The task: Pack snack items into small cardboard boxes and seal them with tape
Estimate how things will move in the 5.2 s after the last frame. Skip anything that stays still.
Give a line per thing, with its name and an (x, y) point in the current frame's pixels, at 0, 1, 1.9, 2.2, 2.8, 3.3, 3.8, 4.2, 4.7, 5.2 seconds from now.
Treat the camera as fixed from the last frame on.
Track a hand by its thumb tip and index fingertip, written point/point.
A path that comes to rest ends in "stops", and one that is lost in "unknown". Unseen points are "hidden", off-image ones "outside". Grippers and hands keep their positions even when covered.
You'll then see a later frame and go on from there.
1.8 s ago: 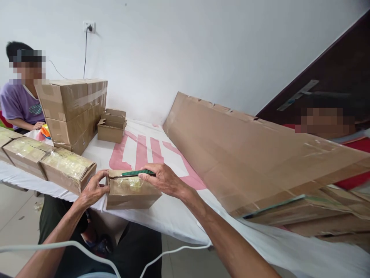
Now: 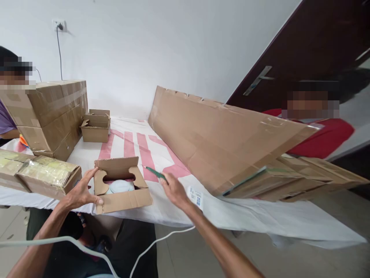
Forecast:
green utility knife: (157, 174) hidden (151, 189) stops
teal and pink pack with white top: (120, 187) (120, 187) (109, 186) (112, 186) (113, 169) (109, 154) (103, 142) (105, 131) (106, 127) (107, 110)
left hand: (103, 200)/(101, 168) (93, 206)/(95, 168) (91, 205)/(97, 168) (91, 205)/(97, 170) (101, 188)/(96, 152) (104, 159)/(99, 144) (99, 154)/(92, 132) (99, 142)/(95, 137) (101, 138)/(97, 131) (99, 124)/(96, 118)
right hand: (161, 178)/(158, 176) (119, 194)/(116, 188) (118, 195)/(113, 184) (119, 196)/(115, 185) (128, 170)/(119, 161) (113, 159)/(105, 138) (117, 146)/(119, 130) (115, 135)/(111, 129) (114, 127)/(112, 128) (118, 116)/(113, 109)

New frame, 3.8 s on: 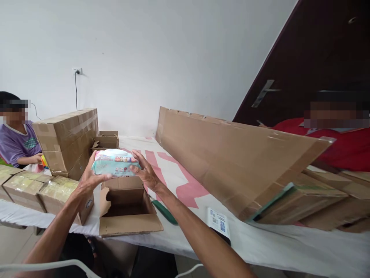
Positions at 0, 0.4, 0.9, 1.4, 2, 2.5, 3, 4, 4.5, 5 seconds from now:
small cardboard box: (127, 207) (127, 207) (127, 207) (127, 207) (127, 207) (127, 207) (127, 207) (139, 195) (139, 196) (129, 184)
teal and pink pack with white top: (116, 163) (117, 152) (118, 148) (118, 135) (121, 142) (118, 164) (110, 161) (113, 152) (122, 149) (122, 149)
left hand: (112, 173)/(105, 153) (112, 161)/(107, 157) (113, 157)/(109, 151) (112, 145)/(109, 140) (113, 157)/(114, 147) (111, 166)/(109, 156) (109, 163)/(105, 155) (111, 157)/(107, 150) (135, 182)/(137, 174) (120, 191)/(126, 192)
right hand: (128, 166)/(129, 150) (126, 155)/(122, 150) (124, 147)/(123, 148) (127, 139)/(123, 132) (133, 148)/(127, 140) (126, 175)/(127, 160) (141, 192)/(141, 172) (157, 193)/(165, 178) (157, 184)/(163, 173) (159, 189)/(159, 181)

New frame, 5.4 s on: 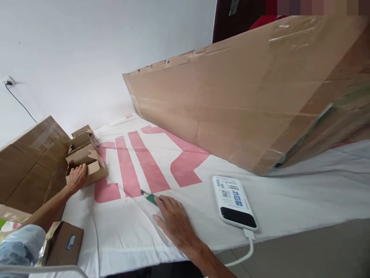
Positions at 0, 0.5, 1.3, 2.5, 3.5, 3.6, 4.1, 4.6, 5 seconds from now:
green utility knife: (155, 201) (154, 201) (157, 204) (122, 213) (102, 217) (90, 235) (69, 269) (69, 261) (90, 238)
small cardboard box: (87, 166) (85, 158) (83, 169) stops
small cardboard box: (59, 246) (59, 246) (59, 246) (99, 241) (104, 239) (105, 240) (104, 244) (104, 242) (108, 235)
left hand: (84, 174)/(86, 171) (84, 165)/(85, 160) (35, 274)/(56, 222) (64, 247)/(77, 238) (73, 263)/(79, 239) (73, 270)/(79, 242) (72, 277)/(78, 246) (72, 275)/(78, 249) (74, 270)/(79, 246)
right hand: (159, 212)/(152, 200) (161, 210)/(154, 200) (162, 210)/(159, 202) (124, 222)/(126, 215) (108, 223)/(114, 225) (95, 235)/(102, 237) (74, 262)/(78, 267) (74, 260)/(85, 247) (96, 237)/(104, 230)

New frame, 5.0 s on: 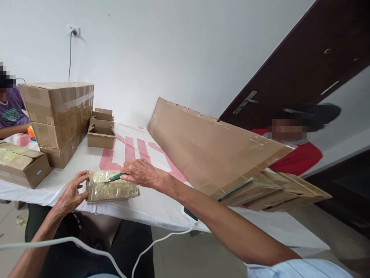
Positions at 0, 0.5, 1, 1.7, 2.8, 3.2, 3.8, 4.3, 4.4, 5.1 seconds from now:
green utility knife: (117, 176) (120, 176) (127, 175) (156, 176) hidden hidden hidden hidden hidden hidden
small cardboard box: (113, 186) (115, 186) (116, 184) (122, 186) (132, 190) (128, 189) stops
left hand: (87, 192)/(93, 181) (90, 190)/(95, 181) (91, 189)/(96, 180) (97, 192)/(104, 169) (117, 191)/(118, 192) (122, 193)/(115, 188) (105, 189)/(110, 176) (108, 199)/(109, 172) (108, 200)/(108, 172) (111, 200)/(111, 171)
right hand: (122, 177)/(125, 177) (124, 177)/(127, 176) (135, 176)/(135, 175) (161, 175)/(161, 179) (149, 201)/(146, 197) (140, 196)/(135, 198) (138, 189)/(137, 183) (144, 188)/(144, 185) (144, 188)/(145, 186) (127, 182)/(127, 180)

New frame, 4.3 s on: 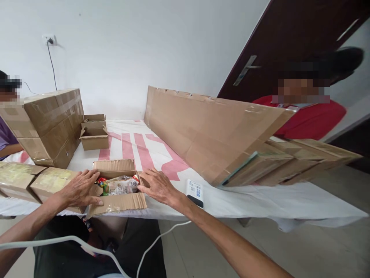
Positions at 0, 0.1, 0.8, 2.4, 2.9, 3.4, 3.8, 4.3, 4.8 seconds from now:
red and clear rice cracker bag: (118, 185) (118, 185) (116, 185) (115, 148) (123, 148) (111, 140) (105, 138) (103, 140) (101, 127)
left hand: (103, 202)/(103, 175) (103, 202)/(102, 175) (107, 202)/(105, 173) (105, 163)/(113, 143) (117, 156)/(114, 147) (111, 149)/(99, 142) (96, 144)/(93, 145) (96, 145)/(91, 145) (93, 134)/(89, 134)
right hand: (139, 185)/(140, 182) (140, 184)/(141, 182) (123, 181)/(123, 180) unknown

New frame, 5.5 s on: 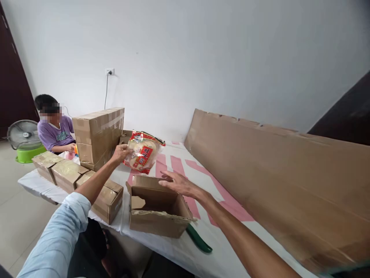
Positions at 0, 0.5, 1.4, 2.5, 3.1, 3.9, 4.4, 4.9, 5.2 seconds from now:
green utility knife: (197, 239) (197, 239) (197, 239) (189, 223) (185, 206) (152, 192) (130, 188) (124, 187) (122, 188)
small cardboard box: (158, 209) (158, 209) (141, 166) (128, 162) stops
red and clear rice cracker bag: (143, 151) (130, 161) hidden (116, 147) (116, 147) (116, 147) hidden hidden hidden
small cardboard box: (102, 197) (102, 197) (102, 197) (102, 197) (127, 201) (129, 206) (134, 209) stops
left hand: (136, 151)/(131, 152) (132, 151)/(130, 148) (140, 163)/(139, 158) (114, 178)/(121, 161) (129, 200)/(127, 184) (111, 188)/(114, 190) (115, 199)/(117, 196) stops
right hand: (159, 181)/(157, 173) (168, 193)/(162, 181) (146, 158)/(144, 158) (184, 218)/(186, 216) (184, 211)/(183, 212) (154, 195)/(154, 200) (136, 190)/(133, 194) (132, 188)/(128, 191) (129, 189)/(131, 192)

